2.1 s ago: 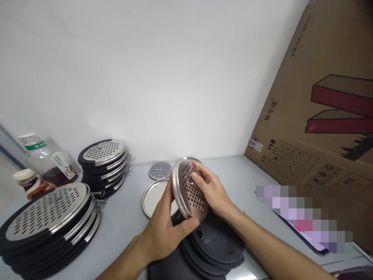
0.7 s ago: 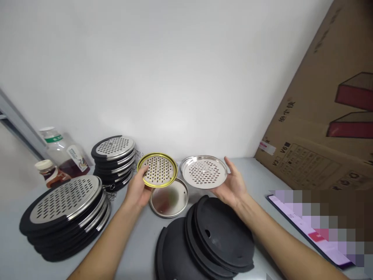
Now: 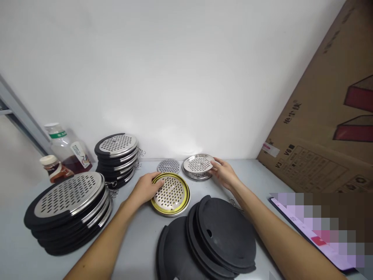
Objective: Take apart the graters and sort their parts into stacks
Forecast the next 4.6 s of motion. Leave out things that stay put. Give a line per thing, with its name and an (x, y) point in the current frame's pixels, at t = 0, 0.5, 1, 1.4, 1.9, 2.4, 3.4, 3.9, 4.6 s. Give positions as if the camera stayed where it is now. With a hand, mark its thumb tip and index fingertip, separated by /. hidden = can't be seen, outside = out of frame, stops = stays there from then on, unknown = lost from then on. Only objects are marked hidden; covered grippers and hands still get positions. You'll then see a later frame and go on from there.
small perforated disc: (170, 193) (173, 196) (172, 196) (172, 196) (172, 196) (171, 195) (173, 195) (175, 194) (172, 163)
left hand: (165, 182)/(164, 174) (161, 180)/(165, 175) (160, 184)/(162, 180) (159, 185)/(163, 182) (156, 186)/(161, 184) (156, 186)/(161, 184) (176, 193)/(174, 178) (180, 207)/(180, 182) (178, 168)/(172, 159)
right hand: (211, 160)/(211, 156) (210, 167)/(209, 161) (196, 193)/(188, 191) (192, 195)/(184, 198) (189, 180)/(188, 182) (181, 183)/(183, 181) (198, 170)/(197, 171) (221, 165)/(220, 170) (219, 167)/(216, 171)

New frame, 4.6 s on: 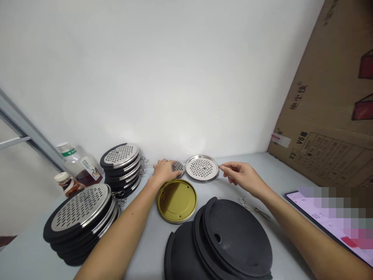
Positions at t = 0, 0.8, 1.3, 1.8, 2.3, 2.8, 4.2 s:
perforated steel lid: (80, 206) (81, 206) (118, 192) (160, 175) (224, 179) (249, 155) (228, 176)
black grater cover: (70, 231) (71, 230) (108, 217) (153, 202) (219, 203) (241, 219) (250, 230)
left hand: (182, 172)/(175, 163) (84, 190)/(78, 197) unknown
right hand: (221, 167)/(219, 171) (216, 174)/(215, 177) (215, 174)/(213, 177) (222, 163)/(211, 162) (227, 169)/(223, 164) (255, 144)/(253, 145) (228, 181)/(217, 151)

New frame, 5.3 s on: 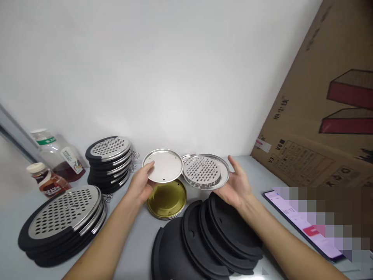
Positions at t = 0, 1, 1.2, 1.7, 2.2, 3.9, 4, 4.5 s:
perforated steel lid: (205, 172) (199, 173) (202, 175) (199, 171) (193, 164) (189, 162) stops
silver metal base: (163, 166) (169, 199) stops
small perforated disc: (202, 170) (196, 172) (198, 175) (168, 158) (163, 165) hidden (164, 164) (164, 164)
perforated steel lid: (63, 212) (63, 212) (63, 212) (63, 212) (63, 212) (160, 176) (200, 180) (241, 176)
black grater cover: (50, 240) (50, 240) (50, 240) (50, 240) (50, 240) (152, 200) (192, 207) (226, 202)
left hand: (155, 160)/(158, 157) (187, 183)/(184, 167) (206, 189)/(201, 169) (159, 151)/(162, 158) (154, 161)/(152, 160) (159, 178)/(161, 170) (181, 176)/(181, 165) (217, 170)/(212, 161)
right hand: (225, 157)/(207, 159) (215, 164)/(204, 160) (213, 166)/(203, 162) (213, 163)/(209, 163) (202, 156)/(204, 157) (219, 157)/(205, 161) (226, 154)/(208, 161) (249, 158)/(245, 158)

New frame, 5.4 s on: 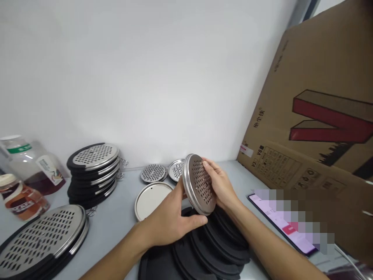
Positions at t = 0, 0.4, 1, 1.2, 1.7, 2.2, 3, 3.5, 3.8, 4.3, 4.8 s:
perforated steel lid: (200, 184) (209, 183) (212, 193) (211, 193) (195, 182) (208, 169) (187, 191) (185, 195) (187, 187) (189, 168) (183, 169)
pale gold metal base: (186, 185) (193, 181) (193, 194) (191, 196) (151, 175) (150, 189) (152, 204) stops
small perforated disc: hidden hidden hidden hidden (191, 186) (209, 169) (185, 193) (183, 198) (179, 192) (149, 169) (150, 172)
left hand: (207, 217)/(198, 169) (185, 210)/(201, 178) (204, 223)/(195, 187) (203, 226)/(193, 187) (138, 166)/(159, 162) (141, 179)/(142, 172) (181, 215)/(185, 197) (179, 216)/(180, 193) (185, 207)/(182, 187) (137, 164)/(139, 165) (138, 169)/(135, 167)
right hand: (203, 163)/(199, 158) (213, 178)/(185, 168) (221, 206)/(186, 173) (212, 211)/(188, 171) (208, 172)/(195, 171) (211, 173)/(209, 159) (196, 178)/(190, 180) (193, 180)/(187, 184) (191, 182)/(183, 182) (197, 160)/(196, 157) (191, 157)/(192, 156)

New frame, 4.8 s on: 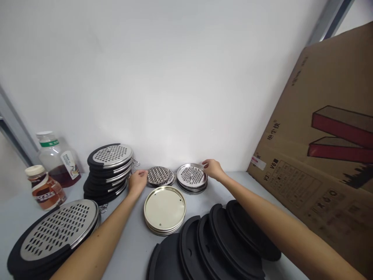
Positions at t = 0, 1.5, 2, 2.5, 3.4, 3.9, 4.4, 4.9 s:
perforated steel lid: (58, 229) hidden (214, 185) (232, 176) (236, 183) (228, 194) (211, 182) (232, 170)
black grater cover: (38, 263) hidden (205, 218) (214, 221) (237, 228) stops
gray metal base: hidden hidden hidden hidden (223, 181) (213, 194) (171, 174) (164, 204)
small perforated disc: hidden hidden hidden hidden hidden hidden (169, 173) (163, 202)
right hand: (201, 164)/(201, 163) (229, 176)/(223, 171) (226, 180)/(218, 176) (242, 168)/(241, 162) (250, 181)/(213, 165) (232, 212)/(214, 161) (228, 170)/(212, 170) (241, 168)/(240, 161)

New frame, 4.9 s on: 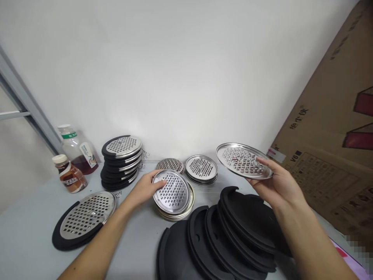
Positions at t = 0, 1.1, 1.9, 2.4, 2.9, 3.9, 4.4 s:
perforated steel lid: (244, 161) (235, 164) (202, 165) stops
small perforated disc: (171, 191) (176, 181) (173, 163) (170, 164) (170, 164) (170, 164) hidden
left hand: (167, 179)/(167, 170) (178, 191)/(170, 165) (177, 169)/(176, 161) (164, 177)/(166, 173) (159, 189)/(164, 182) unknown
right hand: (254, 159)/(254, 152) (244, 161)/(241, 156) (207, 160)/(209, 155) (217, 155)/(216, 151) (255, 176)/(255, 171) (241, 176)/(239, 173) (221, 161)/(214, 152)

